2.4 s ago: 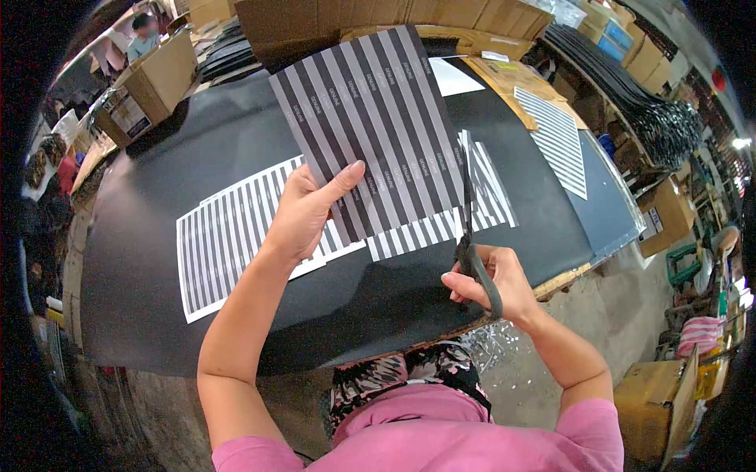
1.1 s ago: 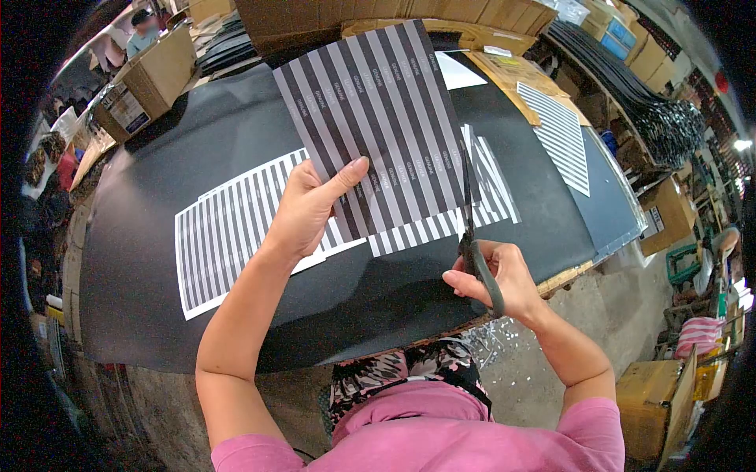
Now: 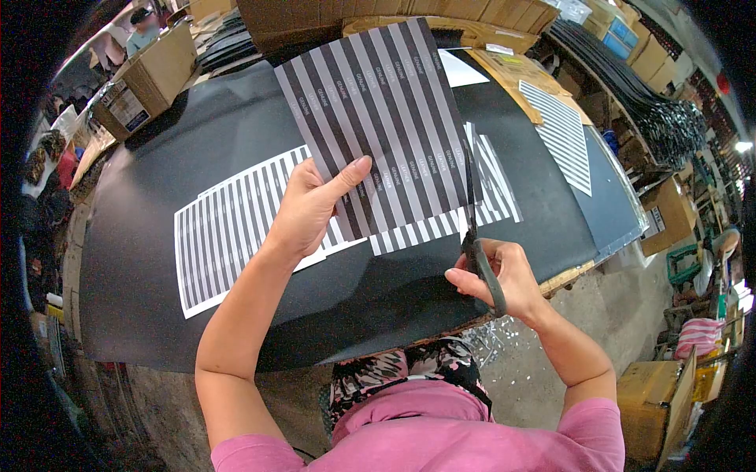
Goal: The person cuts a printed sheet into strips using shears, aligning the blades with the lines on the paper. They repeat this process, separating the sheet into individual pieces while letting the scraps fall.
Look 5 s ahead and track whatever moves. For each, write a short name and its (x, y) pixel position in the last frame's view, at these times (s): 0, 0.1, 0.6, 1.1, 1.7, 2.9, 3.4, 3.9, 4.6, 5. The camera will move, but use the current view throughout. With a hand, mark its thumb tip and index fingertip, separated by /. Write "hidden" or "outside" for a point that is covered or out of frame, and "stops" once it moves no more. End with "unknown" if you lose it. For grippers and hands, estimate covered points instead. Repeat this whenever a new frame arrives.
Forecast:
black and grey striped printed sheet: (378, 125) (378, 125) (377, 125) (378, 127) (397, 147) (398, 155) (409, 168) (409, 168) (421, 184) hidden
dark-handled shears: (474, 232) (474, 232) (475, 231) (471, 228) (474, 215) (473, 212) (478, 203) (478, 202) (480, 189) (479, 187)
left hand: (362, 161)/(370, 162) (362, 160)/(370, 161) (361, 159)/(369, 158) (361, 158)/(369, 158) (382, 181)/(386, 175) (383, 183)/(387, 181) (395, 194)/(399, 192) (395, 193)/(399, 192) (407, 210)/(410, 206) unknown
right hand: (450, 276)/(466, 274) (450, 275)/(467, 275) (454, 263)/(471, 279) (453, 259)/(470, 279) (454, 245)/(465, 258) (451, 242)/(465, 260) (457, 235)/(464, 248) (462, 235)/(465, 244) (462, 221)/(463, 224) (460, 215)/(460, 218)

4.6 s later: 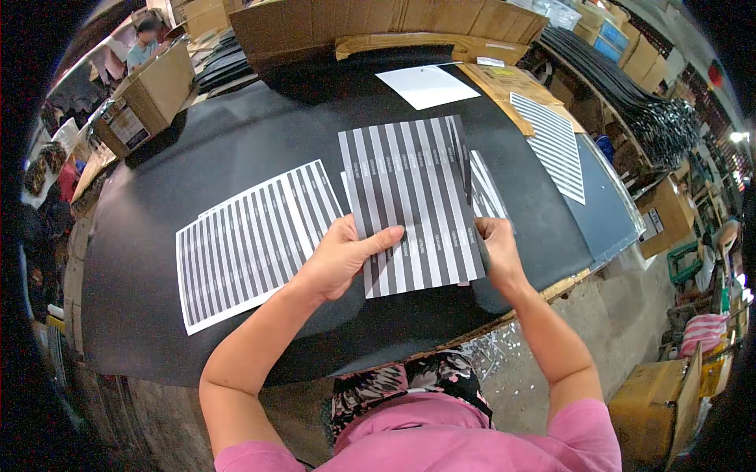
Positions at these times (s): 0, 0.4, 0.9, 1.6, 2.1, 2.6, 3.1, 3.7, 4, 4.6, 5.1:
black and grey striped printed sheet: (411, 204) hidden hidden (407, 204) (319, 136) (340, 148) (342, 150) (342, 149) (341, 149) (345, 152) (364, 167)
dark-handled shears: (470, 205) (469, 204) (468, 204) (458, 191) (445, 246) (438, 244) (440, 244) (440, 244) (441, 243) (440, 242) (439, 227)
right hand: (453, 238)/(454, 240) (451, 232)/(452, 234) (450, 234)/(453, 238) (446, 216)/(447, 224) (431, 285)/(446, 291) (421, 282)/(438, 289) (423, 281)/(441, 289) (426, 277)/(444, 288) (426, 273)/(447, 291) (425, 274)/(445, 289) (428, 260)/(444, 276)

